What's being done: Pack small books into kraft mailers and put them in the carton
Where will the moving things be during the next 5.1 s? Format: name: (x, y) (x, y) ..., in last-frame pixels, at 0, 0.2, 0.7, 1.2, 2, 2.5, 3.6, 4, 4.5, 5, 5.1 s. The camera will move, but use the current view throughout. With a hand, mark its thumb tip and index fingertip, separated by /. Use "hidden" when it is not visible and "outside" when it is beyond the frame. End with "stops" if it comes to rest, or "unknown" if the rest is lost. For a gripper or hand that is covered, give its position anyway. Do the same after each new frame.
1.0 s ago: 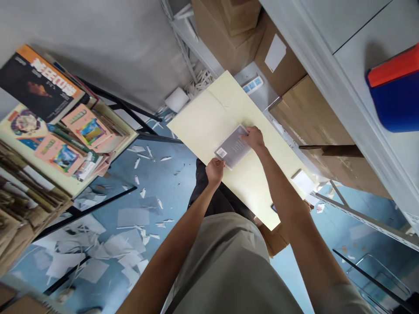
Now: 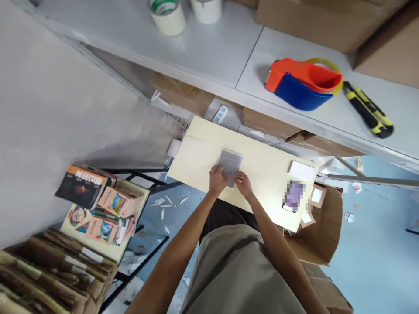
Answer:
yellow and black utility knife: (369, 111) (369, 111) (369, 111) (350, 109) (249, 176) (223, 164) (219, 161) (217, 166) (212, 180) (206, 192) (207, 191)
left hand: (226, 176)/(224, 168) (238, 175)/(237, 166) (351, 141)/(372, 131) (303, 147)/(317, 138) (218, 174)/(221, 159) (211, 168)/(220, 156) (212, 167)/(222, 154) stops
right hand: (232, 177)/(236, 172) (247, 176)/(251, 168) (362, 132)/(375, 111) (351, 121)/(357, 105) (248, 181)/(252, 175) (219, 168)/(227, 163) (219, 165)/(221, 160) (215, 171)/(217, 166) (212, 184)/(213, 178) (205, 194)/(204, 191) (206, 196)/(206, 192)

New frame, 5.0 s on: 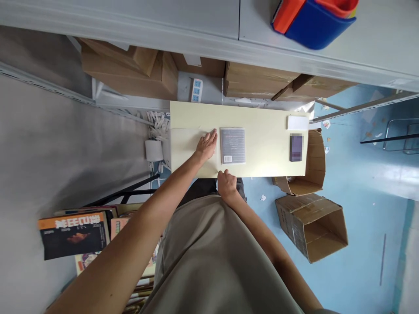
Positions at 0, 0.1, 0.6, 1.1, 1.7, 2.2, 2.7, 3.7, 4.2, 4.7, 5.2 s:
small dark book in translucent wrap: (233, 146) (233, 146) (233, 146) (233, 146) (233, 146) (230, 145) (241, 147) (258, 141) (245, 139) (243, 150) (250, 154)
yellow and black utility knife: (222, 175) (223, 174) (266, 152) (389, 36) (367, 19) (372, 36) stops
left hand: (216, 151)/(220, 133) (216, 150)/(220, 133) (237, 150)/(241, 143) (355, 83)/(373, 68) (249, 135)/(247, 126) (234, 157)/(225, 148) (245, 158)/(236, 149) (256, 147)/(249, 143) (250, 160)/(249, 152) (233, 145)/(220, 135) (241, 153)/(237, 145)
right hand: (224, 177)/(220, 176) (226, 178)/(222, 176) (267, 158)/(266, 150) (372, 54)/(381, 40) (359, 40)/(357, 26) (256, 146)/(252, 141) (248, 147)/(248, 149) (279, 145)/(266, 140) (245, 144)/(243, 151) (261, 139)/(251, 148) (266, 140)/(257, 149)

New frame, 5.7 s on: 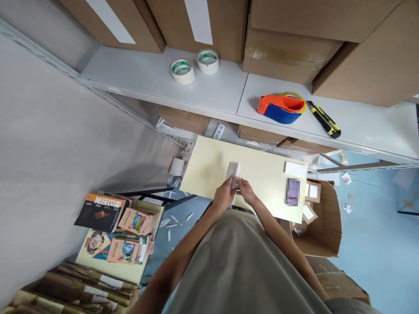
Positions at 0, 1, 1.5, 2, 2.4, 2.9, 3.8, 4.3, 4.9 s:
small dark book in translucent wrap: (233, 176) (207, 169) (206, 154) stops
small kraft box with white labels: hidden hidden hidden hidden outside outside outside outside (165, 264)
left hand: (235, 189)/(234, 176) (199, 172)/(200, 161) (200, 159)/(199, 150) (198, 184)/(200, 177) (171, 232)/(172, 219) outside outside outside outside
right hand: (234, 176)/(232, 183) (210, 171)/(213, 173) (203, 156)/(209, 156) (197, 186)/(203, 184) (175, 236)/(180, 224) outside/(129, 307) outside outside outside/(191, 295)

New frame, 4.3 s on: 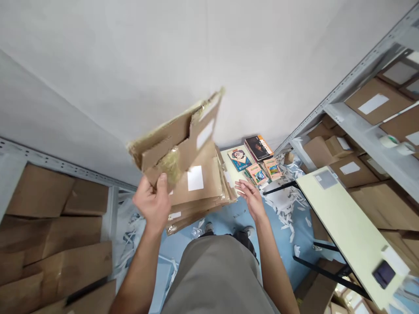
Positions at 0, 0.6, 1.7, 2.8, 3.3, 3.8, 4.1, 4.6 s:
small kraft box with white labels: (178, 140) (302, 198) (355, 208) (361, 206) (369, 210) (369, 211) (365, 214) (373, 211)
left hand: (166, 174)/(166, 173) (312, 184)/(298, 177) (348, 184)/(347, 184) (370, 188)/(354, 189) (380, 191)/(361, 193) (379, 189)/(361, 192) (370, 197)/(354, 193) (376, 193)/(362, 190)
right hand: (242, 185)/(240, 181) (365, 225)/(356, 221) (386, 226)/(384, 226) (411, 223)/(395, 217) (414, 229)/(397, 225) (404, 223)/(387, 225) (391, 222)/(383, 226) (399, 223)/(392, 225)

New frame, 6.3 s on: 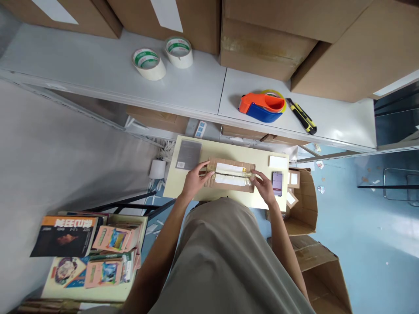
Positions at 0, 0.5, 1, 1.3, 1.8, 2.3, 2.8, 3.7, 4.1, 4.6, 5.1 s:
orange and blue tape dispenser: (263, 106) (263, 106) (263, 106) (263, 106) (263, 106) (258, 116) (237, 159) (218, 184) (214, 186) (232, 182) (233, 170)
left hand: (213, 172)/(210, 162) (211, 168)/(210, 161) (213, 170)/(211, 161) (211, 170)/(212, 161) (227, 137)/(231, 129) (241, 144)/(242, 135) (228, 176)/(228, 171) (201, 169)/(209, 172) (200, 173)/(204, 176) (189, 163)/(194, 167) (203, 161)/(205, 164)
right hand: (251, 177)/(250, 172) (250, 173)/(249, 169) (247, 173)/(247, 168) (247, 175)/(247, 169) (262, 130)/(270, 114) (252, 127)/(261, 121) (230, 169)/(236, 164) (215, 194)/(223, 188) (210, 192)/(219, 189) (224, 186)/(240, 188) (226, 171)/(245, 176)

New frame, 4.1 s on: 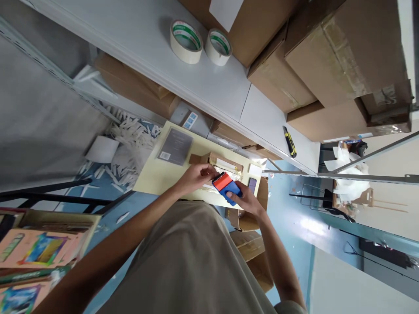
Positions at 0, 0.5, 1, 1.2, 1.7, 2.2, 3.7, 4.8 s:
small kraft box with white labels: (219, 170) (219, 170) (219, 170) (219, 170) (217, 174) (216, 175) (221, 176) (223, 178)
orange and blue tape dispenser: (227, 188) (246, 186) (246, 175) (243, 172) (232, 169) (234, 172) (240, 180) (254, 189)
left hand: (220, 174)/(216, 176) (198, 160)/(195, 164) (203, 159)/(201, 163) (203, 160)/(203, 162) (202, 168)/(198, 160) (212, 171)/(214, 165) (209, 167)/(206, 166) (210, 167)/(207, 167)
right hand: (226, 193)/(227, 190) (240, 189)/(248, 191) (241, 176)/(252, 181) (237, 172)/(250, 178) (224, 169)/(239, 176) (226, 173)/(242, 178) (237, 181)/(238, 175) (251, 191)/(254, 190)

